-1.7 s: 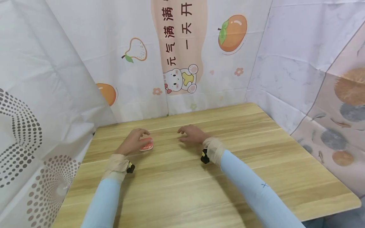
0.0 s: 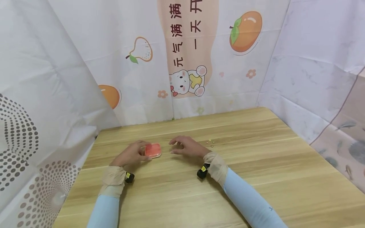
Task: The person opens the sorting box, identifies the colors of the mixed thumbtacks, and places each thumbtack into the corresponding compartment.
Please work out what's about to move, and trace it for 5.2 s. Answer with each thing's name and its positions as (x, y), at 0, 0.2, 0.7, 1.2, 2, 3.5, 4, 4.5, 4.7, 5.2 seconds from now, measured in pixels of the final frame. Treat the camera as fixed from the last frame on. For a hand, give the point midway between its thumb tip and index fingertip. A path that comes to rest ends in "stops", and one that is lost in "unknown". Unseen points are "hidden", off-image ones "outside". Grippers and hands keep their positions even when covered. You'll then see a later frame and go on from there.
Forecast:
orange sorting box with clear hinged lid: (153, 151) (156, 152) (165, 155) (177, 159) (182, 161) stops
left hand: (153, 153) (156, 154) (166, 160) (178, 163) (183, 165) stops
right hand: (173, 149) (173, 149) (177, 155) (183, 160) (189, 163) (189, 164) (189, 164) (189, 162) stops

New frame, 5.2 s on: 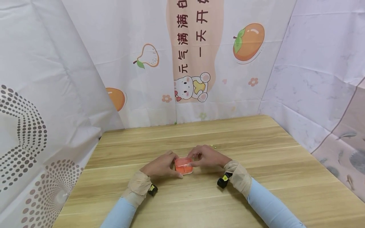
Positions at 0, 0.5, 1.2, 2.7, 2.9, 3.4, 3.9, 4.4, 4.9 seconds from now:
right hand: (192, 164) (191, 163) (191, 162) (190, 155) (191, 155) (191, 152) (192, 153) (193, 152) (199, 152)

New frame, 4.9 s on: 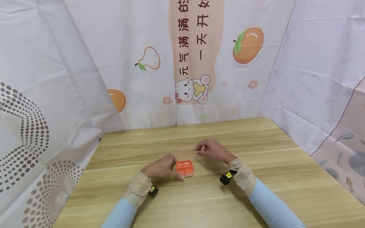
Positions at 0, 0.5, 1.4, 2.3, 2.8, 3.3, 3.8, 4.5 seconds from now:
black thumbtack: hidden hidden (213, 153) (213, 153) (215, 151) (212, 146) (212, 138) (213, 138)
right hand: (199, 153) (207, 152) (217, 152) (216, 153) (218, 152) (217, 147) (217, 140) (218, 140)

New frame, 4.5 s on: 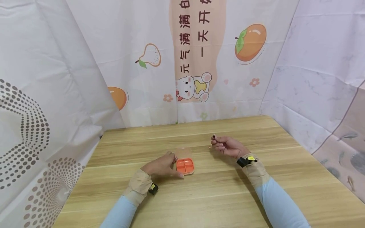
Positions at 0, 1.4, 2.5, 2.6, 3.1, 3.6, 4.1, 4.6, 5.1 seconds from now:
black thumbtack: (214, 136) (206, 146) (202, 149) (202, 150) (199, 152) (197, 154) (196, 156) (194, 158) (192, 159)
right hand: (218, 138) (210, 146) (206, 149) (205, 149) (202, 152) (200, 154) (199, 156) (198, 158) (196, 159)

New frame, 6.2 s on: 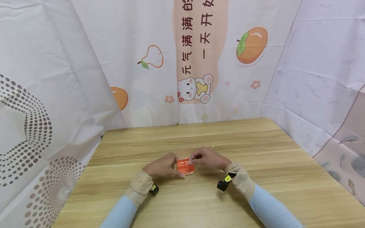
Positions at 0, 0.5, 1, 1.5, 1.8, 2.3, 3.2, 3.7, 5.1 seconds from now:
black thumbtack: (189, 164) (187, 166) (185, 167) (184, 168) stops
right hand: (193, 164) (191, 166) (189, 168) (188, 169) (188, 170) (187, 173) (190, 168) (195, 164) (204, 155)

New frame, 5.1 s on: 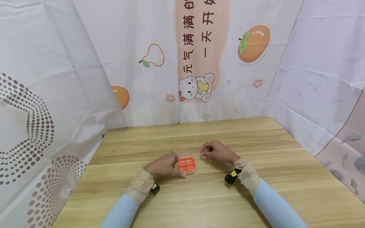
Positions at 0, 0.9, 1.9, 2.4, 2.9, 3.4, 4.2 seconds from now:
green thumbtack: (218, 148) (218, 148) (218, 148) (218, 148) (218, 148) (218, 144) (218, 140)
right hand: (205, 154) (211, 150) (221, 146) (222, 148) (222, 148) (222, 145) (224, 141)

